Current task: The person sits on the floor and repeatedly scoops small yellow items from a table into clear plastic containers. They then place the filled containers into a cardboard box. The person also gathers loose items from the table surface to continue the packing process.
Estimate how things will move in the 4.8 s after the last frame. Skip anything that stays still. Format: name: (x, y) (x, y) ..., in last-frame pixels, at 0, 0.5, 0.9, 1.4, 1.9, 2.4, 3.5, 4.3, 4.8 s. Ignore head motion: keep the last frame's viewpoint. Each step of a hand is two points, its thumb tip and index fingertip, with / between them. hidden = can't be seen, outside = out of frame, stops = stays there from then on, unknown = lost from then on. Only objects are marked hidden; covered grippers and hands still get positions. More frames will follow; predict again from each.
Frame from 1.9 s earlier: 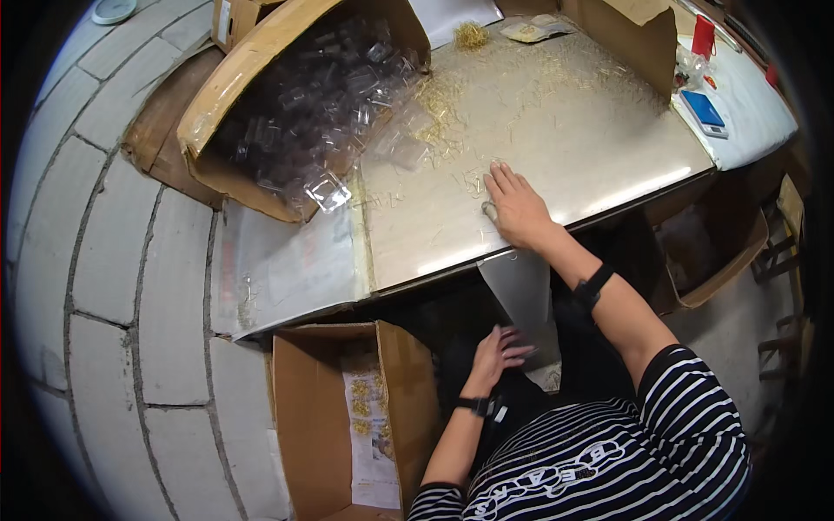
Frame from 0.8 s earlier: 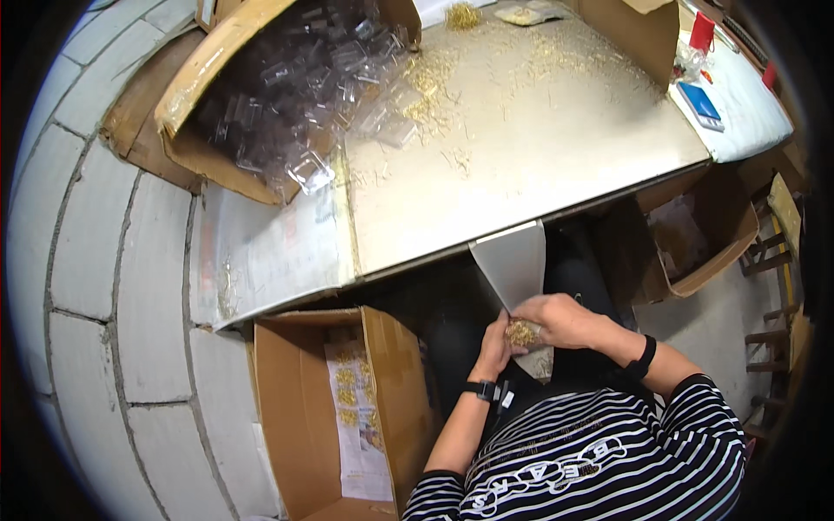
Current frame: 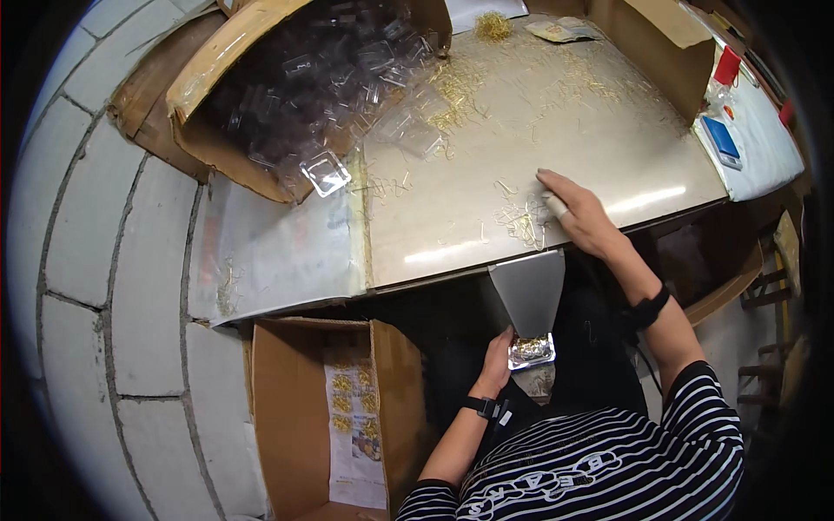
clear plastic container: (532, 350) (523, 347) (528, 360) (520, 364) (520, 356) (518, 353) (527, 363) (473, 351) (425, 370)
left hand: (510, 328)/(526, 327) (507, 322)/(522, 321) (510, 337)/(531, 342) (499, 330)/(525, 331) (511, 334)/(526, 330) (518, 351)/(519, 340) (511, 344)/(530, 340) (450, 349)/(464, 339) (378, 373)/(408, 362)
right hand: (545, 206)/(538, 176) (514, 302)/(503, 273) (581, 337)/(572, 323) (536, 374)/(519, 353) (550, 365)/(533, 346) (587, 336)/(597, 334) (537, 349)/(533, 342) (508, 378)/(487, 353) (462, 404)/(424, 385)

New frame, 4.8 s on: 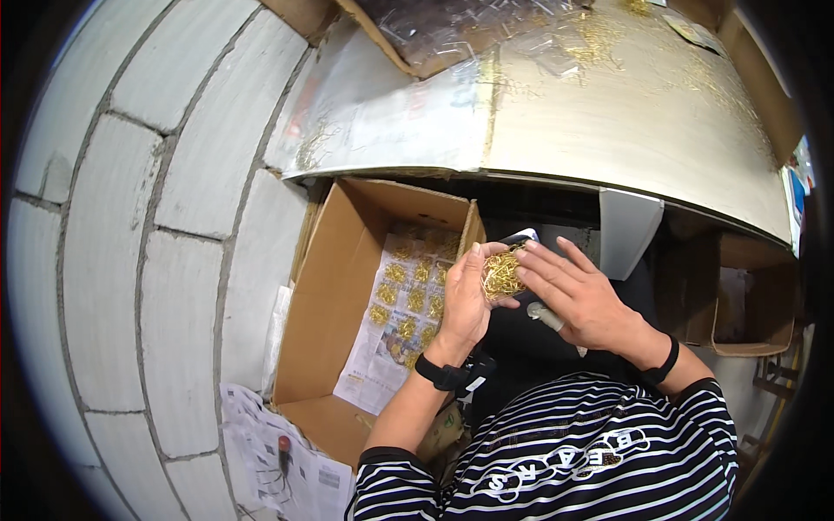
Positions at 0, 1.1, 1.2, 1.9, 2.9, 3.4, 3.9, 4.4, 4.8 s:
clear plastic container: (506, 271) (396, 350) (396, 350) hidden hidden hidden hidden hidden hidden
clear plastic container: hidden hidden hidden (561, 60) (545, 72) (569, 78) (538, 100) (554, 148) (557, 235)
left hand: (475, 247)/(505, 248) (383, 353)/(387, 359) (383, 353)/(384, 357) (493, 91)/(491, 92) (555, 67)/(530, 75) (563, 70)/(559, 82) (514, 72)/(518, 78) (531, 116)/(547, 122) (543, 231)/(547, 217)
right hand: (544, 308)/(524, 269) (617, 289)/(605, 259) (604, 289)/(594, 256) (613, 55)/(611, 42) (608, 107)/(611, 101) (581, 73)/(575, 84) (590, 80)/(594, 79) (643, 139)/(653, 114) (646, 144)/(649, 123)

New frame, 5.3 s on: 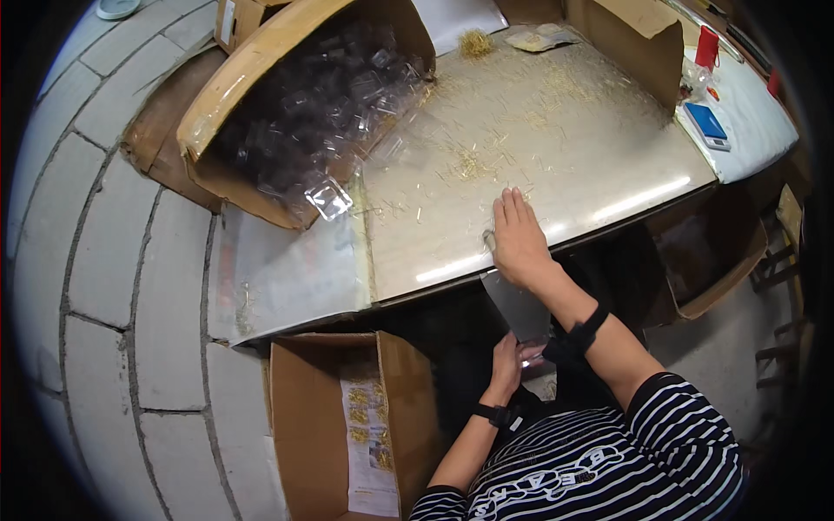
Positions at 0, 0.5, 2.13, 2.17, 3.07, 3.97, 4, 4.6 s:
right hand: (497, 230)/(504, 200) (585, 250)/(576, 229) (506, 198)/(505, 174) (504, 205)/(503, 181) (499, 280)/(489, 256) (545, 349)/(534, 328) (545, 350)/(534, 330) (552, 322)/(541, 314)

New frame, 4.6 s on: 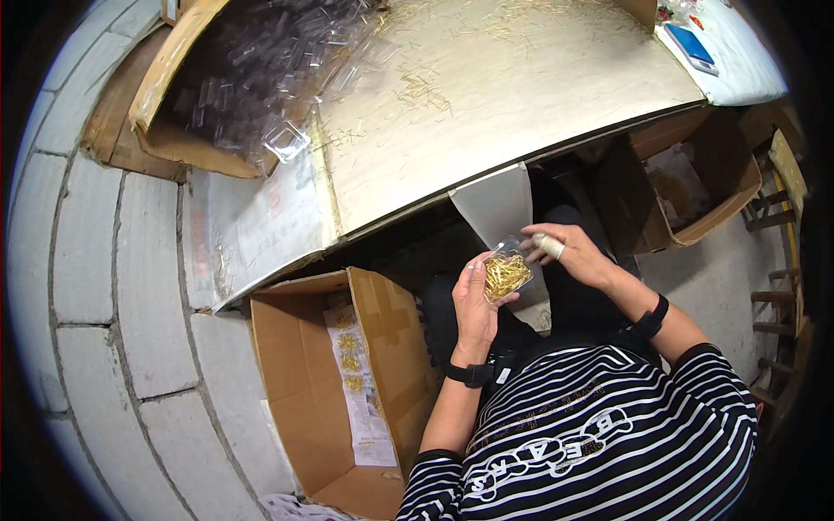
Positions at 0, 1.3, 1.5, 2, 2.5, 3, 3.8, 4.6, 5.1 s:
clear plastic container: (504, 272) (351, 320) (267, 391) (358, 411) (362, 403) stops
clear plastic container: hidden hidden hidden hidden hidden hidden (368, 136) (516, 283) (527, 273)
left hand: (479, 262)/(495, 252) (327, 308)/(355, 287) (268, 378)/(279, 360) (366, 412)/(368, 409) (362, 411)/(363, 413) (299, 202)/(295, 207) (356, 125)/(359, 122) (485, 253)/(504, 251) (497, 255)/(518, 252)
right hand: (535, 243)/(522, 234) (475, 289)/(432, 269) (499, 264)/(462, 248) (521, 272)/(488, 258) (494, 293)/(473, 280) (390, 191)/(372, 180) (473, 54)/(475, 32) (456, 147)/(455, 113) (571, 200)/(555, 175)

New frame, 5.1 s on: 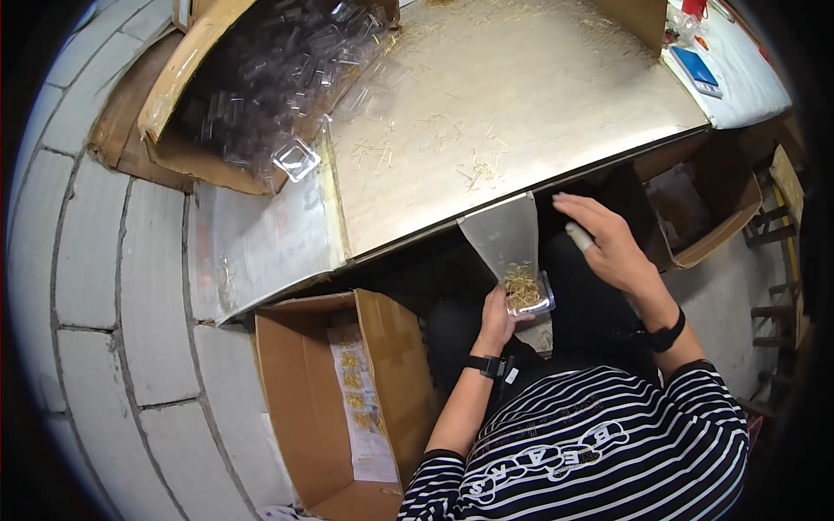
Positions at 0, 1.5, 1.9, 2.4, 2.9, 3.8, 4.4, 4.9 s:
clear plastic container: (529, 297) (502, 313) (522, 297) (525, 319) (498, 312) (348, 437) (377, 439) (375, 430)
left hand: (500, 279)/(520, 276) (486, 301)/(497, 298) (499, 272)/(514, 267) (502, 297)/(519, 297) (476, 298)/(487, 292) (338, 443)/(342, 434) (377, 446)/(378, 445) (377, 447)/(373, 447)
right hand: (575, 229)/(559, 204) (496, 177)/(484, 153) (520, 254)/(501, 231) (553, 303)/(536, 284) (529, 300)/(508, 282) (513, 287)/(482, 282) (505, 308)/(484, 301) (506, 315)/(487, 308)

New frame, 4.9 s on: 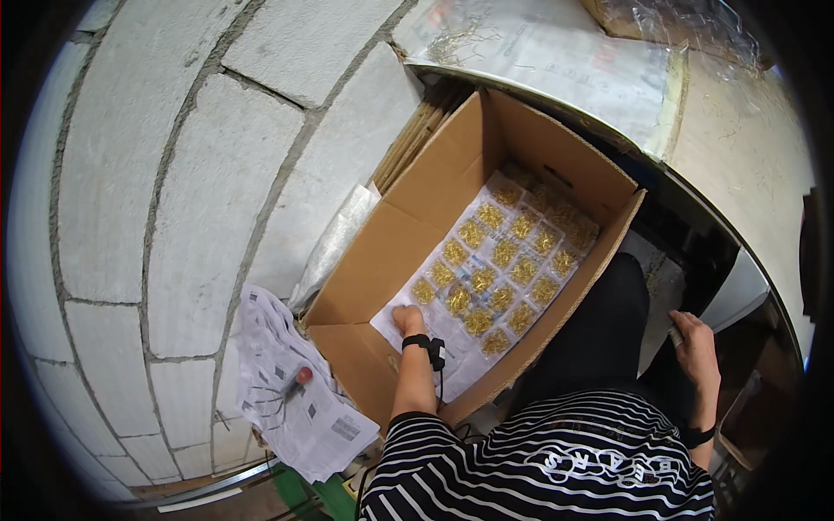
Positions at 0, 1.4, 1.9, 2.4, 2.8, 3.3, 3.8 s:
clear plastic container: hidden (742, 97) (725, 114) (729, 200) (653, 299) (684, 337) (676, 331)
left hand: (410, 306)/(406, 302) (665, 116)/(659, 112) (717, 101)/(709, 92) (711, 178)/(709, 171) (633, 303)/(639, 272) (686, 298)/(690, 310) (674, 300)/(679, 310)

